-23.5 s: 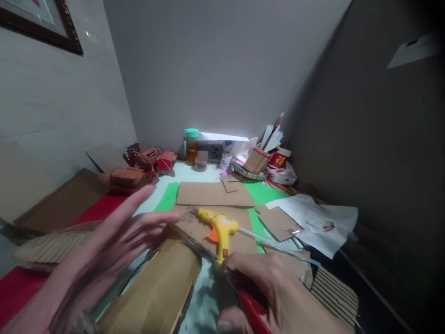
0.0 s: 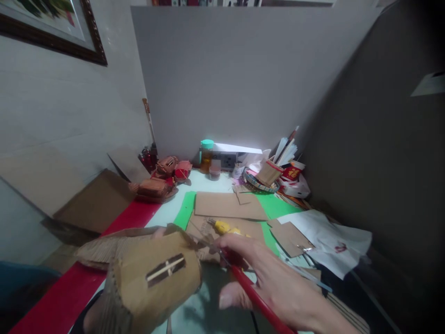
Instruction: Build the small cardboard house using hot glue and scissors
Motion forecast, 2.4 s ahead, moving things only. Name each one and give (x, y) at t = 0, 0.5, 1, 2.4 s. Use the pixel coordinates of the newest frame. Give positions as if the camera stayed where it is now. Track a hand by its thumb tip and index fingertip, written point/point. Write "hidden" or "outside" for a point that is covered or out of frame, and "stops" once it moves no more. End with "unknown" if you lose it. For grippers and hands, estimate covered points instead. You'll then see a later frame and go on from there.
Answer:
red-handled scissors: (231, 263) (243, 261) (230, 267) (232, 275)
right hand: (207, 300)/(219, 268) (233, 288)/(230, 264) (208, 295)/(222, 279) (210, 285)/(227, 291)

